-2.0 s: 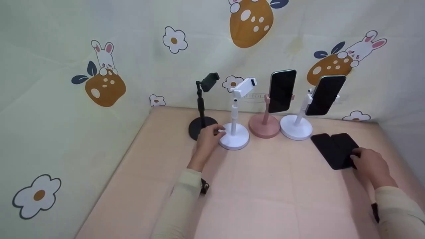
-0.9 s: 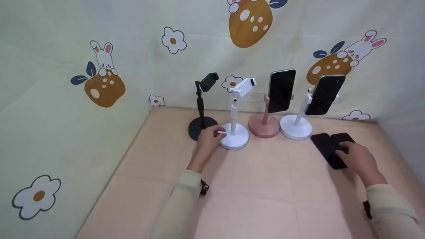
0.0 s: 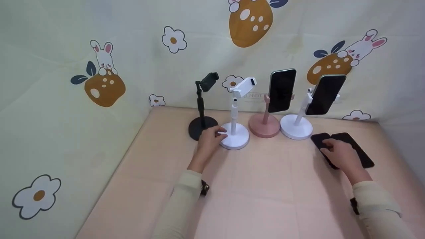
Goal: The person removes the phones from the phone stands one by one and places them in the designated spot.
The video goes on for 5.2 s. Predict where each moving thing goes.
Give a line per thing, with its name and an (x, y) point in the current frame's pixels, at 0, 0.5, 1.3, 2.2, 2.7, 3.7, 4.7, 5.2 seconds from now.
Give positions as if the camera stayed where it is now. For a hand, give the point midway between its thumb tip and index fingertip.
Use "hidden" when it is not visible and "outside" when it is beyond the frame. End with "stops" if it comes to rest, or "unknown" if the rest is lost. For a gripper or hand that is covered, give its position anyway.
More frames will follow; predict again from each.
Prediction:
right hand: (320, 147) (314, 148) (308, 145) (293, 137) (285, 128) (269, 114) unknown

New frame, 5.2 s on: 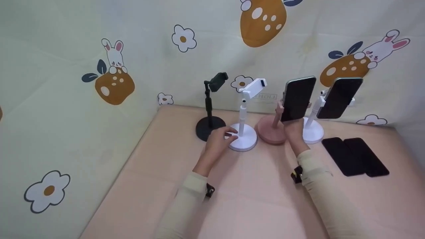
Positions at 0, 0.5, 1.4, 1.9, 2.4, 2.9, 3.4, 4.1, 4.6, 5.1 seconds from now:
left hand: (235, 136) (239, 137) (249, 136) (265, 134) (274, 132) (275, 132) (274, 132) (274, 133) (276, 132) (287, 138)

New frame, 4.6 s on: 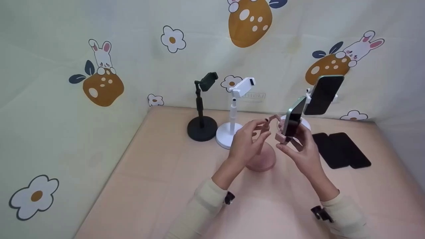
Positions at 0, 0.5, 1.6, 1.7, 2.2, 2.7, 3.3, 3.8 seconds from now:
green-edged smartphone: (294, 119) (292, 119) (291, 118) (291, 118) (292, 117) (293, 119) (288, 126) (309, 131)
left hand: (266, 129) (276, 134) stops
right hand: (283, 136) (282, 135) (282, 135) (281, 134) (284, 135) (285, 136) (285, 142) (302, 146)

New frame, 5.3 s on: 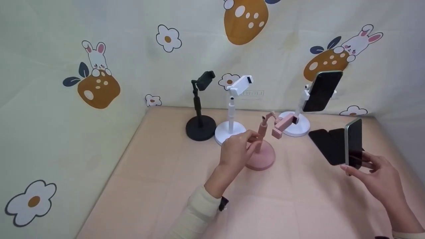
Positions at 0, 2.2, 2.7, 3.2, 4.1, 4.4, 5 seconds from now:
green-edged smartphone: (354, 145) (360, 182) (359, 184) (363, 184) stops
left hand: (258, 141) (255, 143) (253, 143) (250, 143) (244, 145) (243, 145) (241, 146)
right hand: (349, 160) (369, 203) (367, 204) unknown

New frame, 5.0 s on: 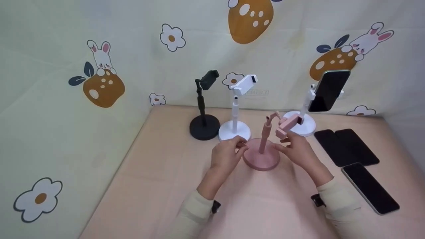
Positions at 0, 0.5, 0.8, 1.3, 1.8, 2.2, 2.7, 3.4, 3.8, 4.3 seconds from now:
pink phone stand: (263, 144) (263, 144) (263, 144) (264, 141) (268, 128) (268, 116) (265, 114) stops
right hand: (273, 139) (264, 132) (263, 131) (266, 127) (271, 111) (272, 100) (270, 100) (266, 102) (271, 104) (296, 116)

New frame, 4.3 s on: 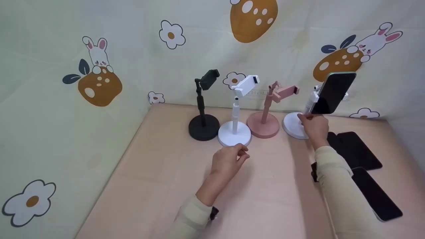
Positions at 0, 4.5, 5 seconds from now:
white phone stand: (303, 115) (276, 151) (273, 151)
green-edged smartphone: (333, 93) (298, 127) (299, 126)
left hand: (245, 155) (279, 135) (279, 136)

